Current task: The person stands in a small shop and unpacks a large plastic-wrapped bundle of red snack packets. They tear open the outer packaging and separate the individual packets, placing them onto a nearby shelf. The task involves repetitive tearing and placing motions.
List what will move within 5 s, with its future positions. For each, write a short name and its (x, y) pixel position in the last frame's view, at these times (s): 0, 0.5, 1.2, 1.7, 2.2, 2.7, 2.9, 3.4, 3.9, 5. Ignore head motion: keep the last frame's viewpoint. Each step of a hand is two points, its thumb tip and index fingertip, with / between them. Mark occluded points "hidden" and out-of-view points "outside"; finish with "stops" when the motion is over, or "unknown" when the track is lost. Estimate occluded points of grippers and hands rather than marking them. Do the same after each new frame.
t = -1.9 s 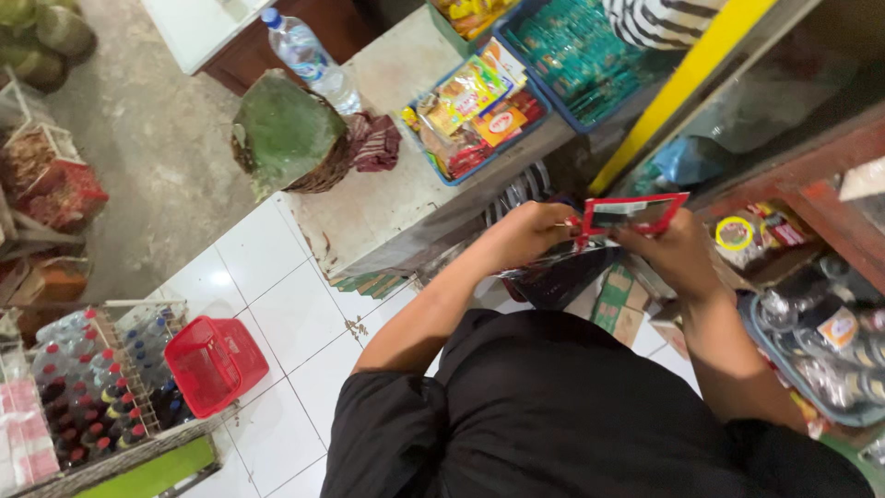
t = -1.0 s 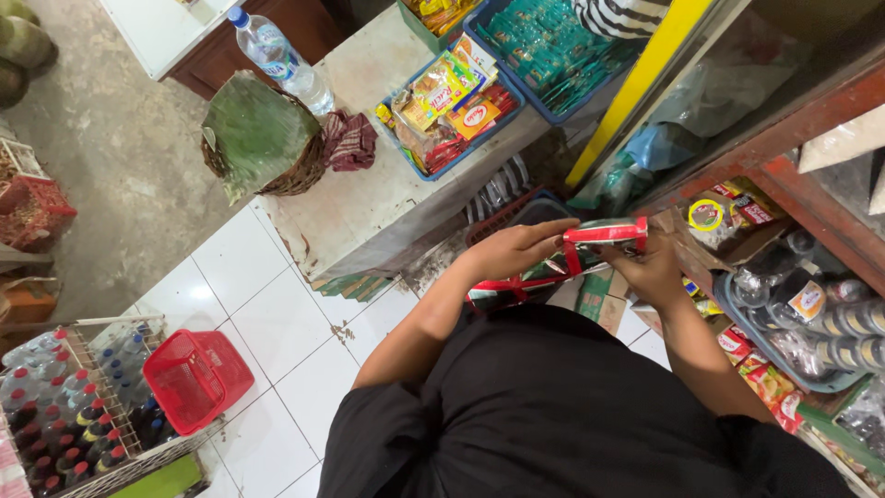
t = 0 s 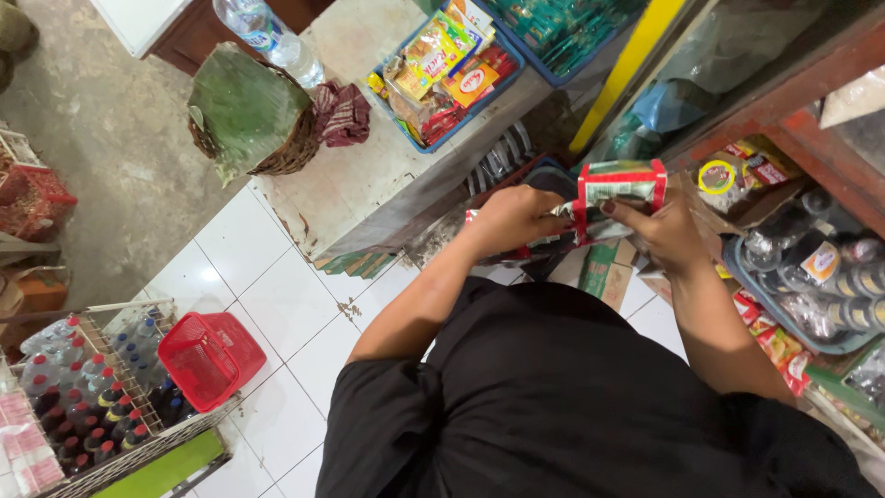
sheet of red Royco sachets: (588, 208) (585, 204) (580, 210) (582, 208) (583, 200) (524, 196) (545, 206) (529, 242) (508, 261) (553, 236)
left hand: (569, 228)/(555, 216) (557, 215)/(558, 212) (560, 213)/(555, 214) (563, 209)/(564, 215) (538, 212)/(542, 204) (463, 165)/(457, 173) (497, 187)/(494, 178) (508, 264)/(515, 226) (491, 272)/(490, 263) (496, 201)/(515, 181)
right hand: (608, 208)/(608, 190) (611, 194)/(604, 184) (603, 200)/(597, 189) (619, 197)/(612, 187) (593, 237)/(598, 205) (591, 253)/(583, 244) (602, 246)/(599, 244) (562, 227)/(556, 225) (540, 271)/(541, 253) (594, 189)/(583, 168)

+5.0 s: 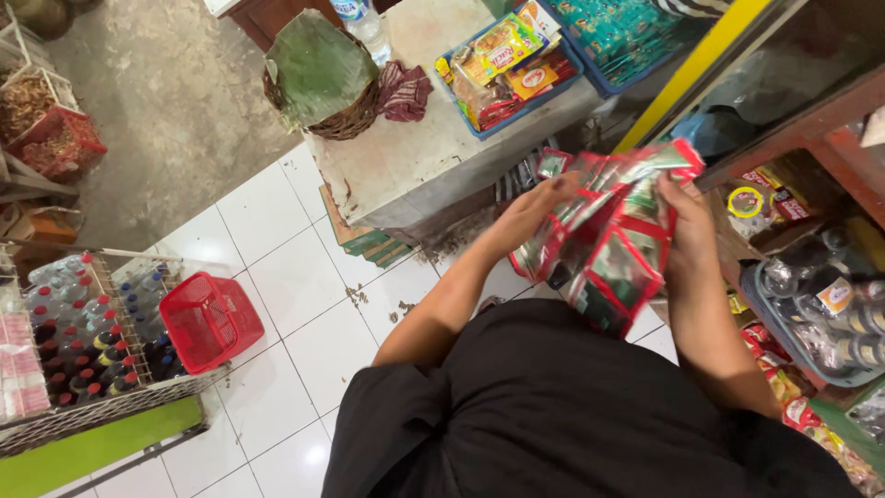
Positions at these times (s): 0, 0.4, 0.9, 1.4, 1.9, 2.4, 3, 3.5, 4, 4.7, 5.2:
sheet of red Royco sachets: (608, 228) (570, 215) (592, 198) (580, 224) (574, 248) (572, 249) (574, 251) (591, 231) (576, 222) (579, 210) (558, 218)
left hand: (557, 190)/(574, 177) (554, 253)/(568, 193) (548, 191)/(550, 184) (551, 208)/(561, 194) (566, 233)/(559, 230) (564, 243)/(570, 236) (572, 249)/(574, 245) (567, 225)/(575, 225) (495, 220)/(501, 208) (504, 208)/(510, 196) (519, 217)/(468, 161)
right hand: (660, 182)/(649, 164) (612, 157)/(593, 156) (670, 186)/(651, 204) (620, 205)/(619, 190) (587, 237)/(591, 230) (590, 243)/(586, 236) (592, 247)/(592, 242) (613, 237)/(605, 221) (646, 214)/(644, 206) (644, 198)/(647, 185) (617, 224)/(612, 216)

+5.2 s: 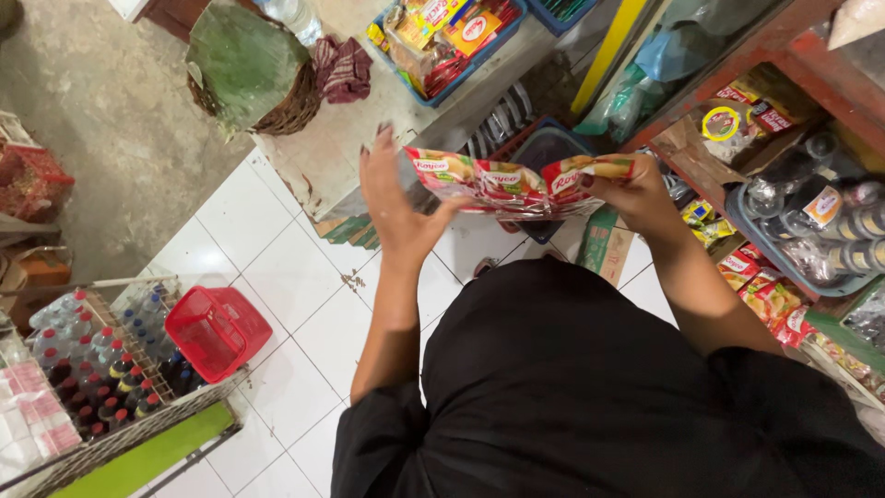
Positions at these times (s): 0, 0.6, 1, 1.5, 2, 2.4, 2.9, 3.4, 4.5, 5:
sheet of red Royco sachets: (523, 185) (552, 193) (554, 187) (559, 182) (561, 172) (564, 169) (562, 166) (559, 171) (553, 174) (542, 198)
left hand: (475, 197)/(409, 145) (540, 208)/(538, 197) (534, 199)/(545, 183) (531, 187)/(540, 174) (525, 210)/(521, 155) (538, 184)/(543, 172) (537, 184)/(543, 173) (541, 191)/(545, 177) (533, 193)/(538, 177) (543, 195)/(547, 182)
right hand: (584, 183)/(578, 175) (574, 171)/(564, 160) (573, 184)/(564, 171) (582, 183)/(579, 156) (592, 170)/(591, 154) (584, 167)/(581, 154) (579, 169)/(580, 145) (566, 188)/(569, 162) (564, 184)/(567, 161) (559, 201)/(556, 177)

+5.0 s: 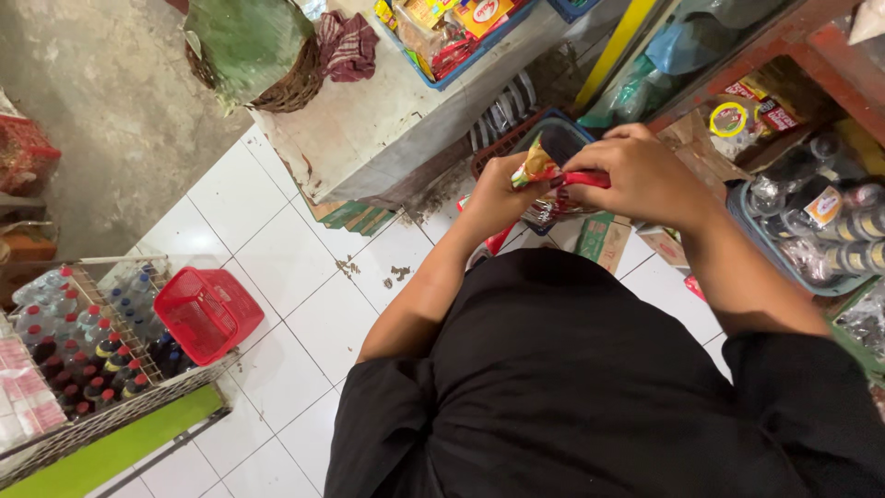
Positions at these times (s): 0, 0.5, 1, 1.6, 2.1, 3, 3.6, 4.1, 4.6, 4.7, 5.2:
sheet of red Royco sachets: (550, 188) (551, 194) (543, 189) (520, 181) (540, 183) (534, 220) (516, 230) (511, 212) (540, 184) (550, 164) (520, 146)
left hand: (551, 185)/(555, 172) (546, 186)/(551, 175) (547, 183)/(549, 170) (475, 189)/(474, 182) (504, 175)/(505, 171) (520, 203)/(521, 198) (503, 213)/(507, 207) (497, 217)/(508, 188) (513, 199)/(525, 187) (504, 186)/(515, 175) (467, 163)/(477, 151)
right hand: (568, 192)/(566, 167) (575, 190)/(566, 185) (567, 185)/(561, 177) (588, 187)/(579, 176) (602, 186)/(600, 170) (546, 210)/(545, 199) (526, 222)/(520, 210) (545, 220)/(537, 207) (580, 163)/(574, 150) (597, 138)/(592, 128) (536, 35)/(527, 29)

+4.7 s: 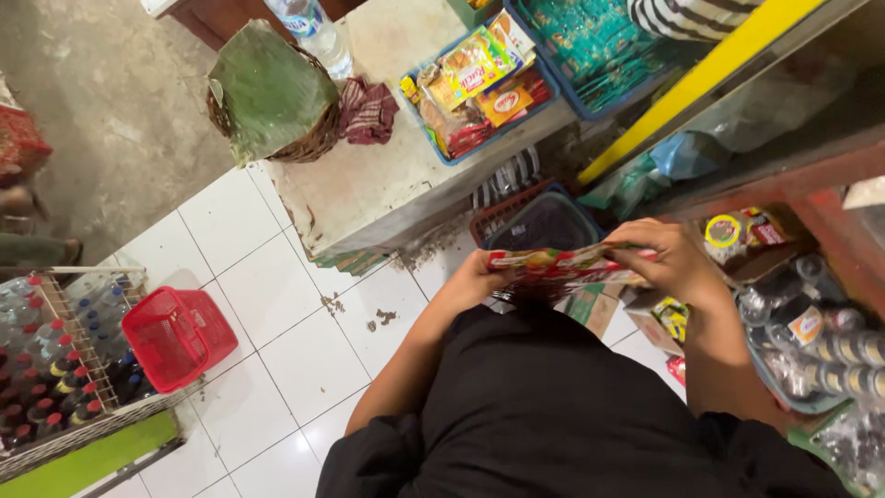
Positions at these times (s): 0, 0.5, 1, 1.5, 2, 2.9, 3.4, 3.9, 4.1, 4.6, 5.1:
sheet of red Royco sachets: (564, 267) (535, 237) (515, 229) (508, 230) (500, 236) (492, 215) (501, 219) (505, 231) (506, 235) (498, 223) (492, 225)
left hand: (516, 276)/(527, 267) (482, 248)/(492, 235) (465, 245)/(476, 233) (461, 239)/(472, 239) (463, 243)/(473, 243) (455, 231)/(462, 227) (459, 241)/(469, 232) (461, 260)/(473, 252) (459, 268)/(469, 259) (455, 259)/(465, 251) (450, 245)/(460, 232)
right hand: (614, 256)/(609, 245) (561, 141)/(553, 133) (512, 92)/(521, 71) (516, 109)/(511, 100) (527, 94)/(535, 87) (533, 89)/(543, 86) (535, 84)/(549, 70) (508, 137)/(503, 131) (486, 145)/(473, 133) (484, 76)/(469, 66) (507, 111)/(506, 142)

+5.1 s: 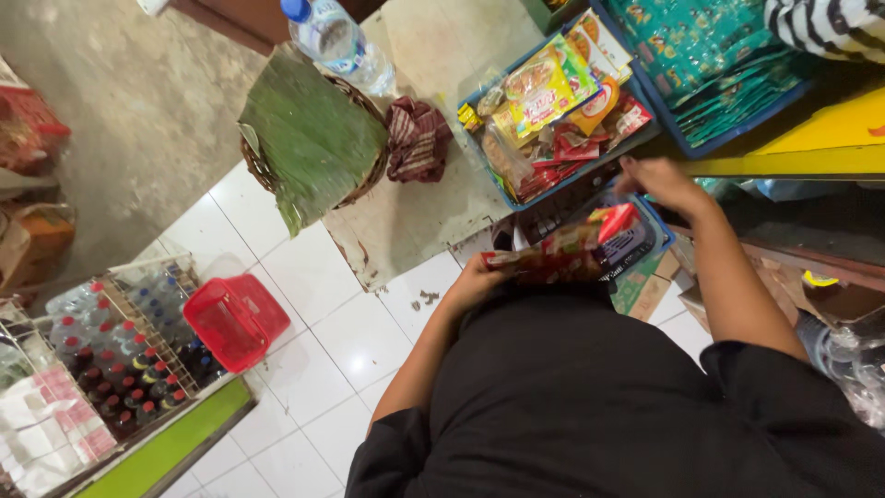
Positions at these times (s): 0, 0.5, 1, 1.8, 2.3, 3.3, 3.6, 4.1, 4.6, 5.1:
sheet of red Royco sachets: (560, 249) (571, 235) (622, 269) (711, 329) (710, 322) (758, 349) (756, 348) (736, 372) (753, 410) (752, 389)
left hand: (513, 272)/(523, 257) (503, 245)/(509, 228) (551, 285)/(554, 265) (682, 370)/(699, 329) (687, 344)/(663, 320) (722, 366)/(741, 340) (723, 364)/(728, 343) (727, 372)/(708, 353) (730, 422)/(736, 392) (715, 388)/(718, 368)
right hand: (599, 143)/(591, 173) (664, 210)/(647, 204) (680, 277)/(682, 252) (722, 330)/(715, 314) (749, 329)/(740, 317) (802, 349)/(831, 306) (795, 369)/(867, 307) (775, 378)/(796, 360) (801, 428)/(825, 431) (813, 411)/(835, 411)

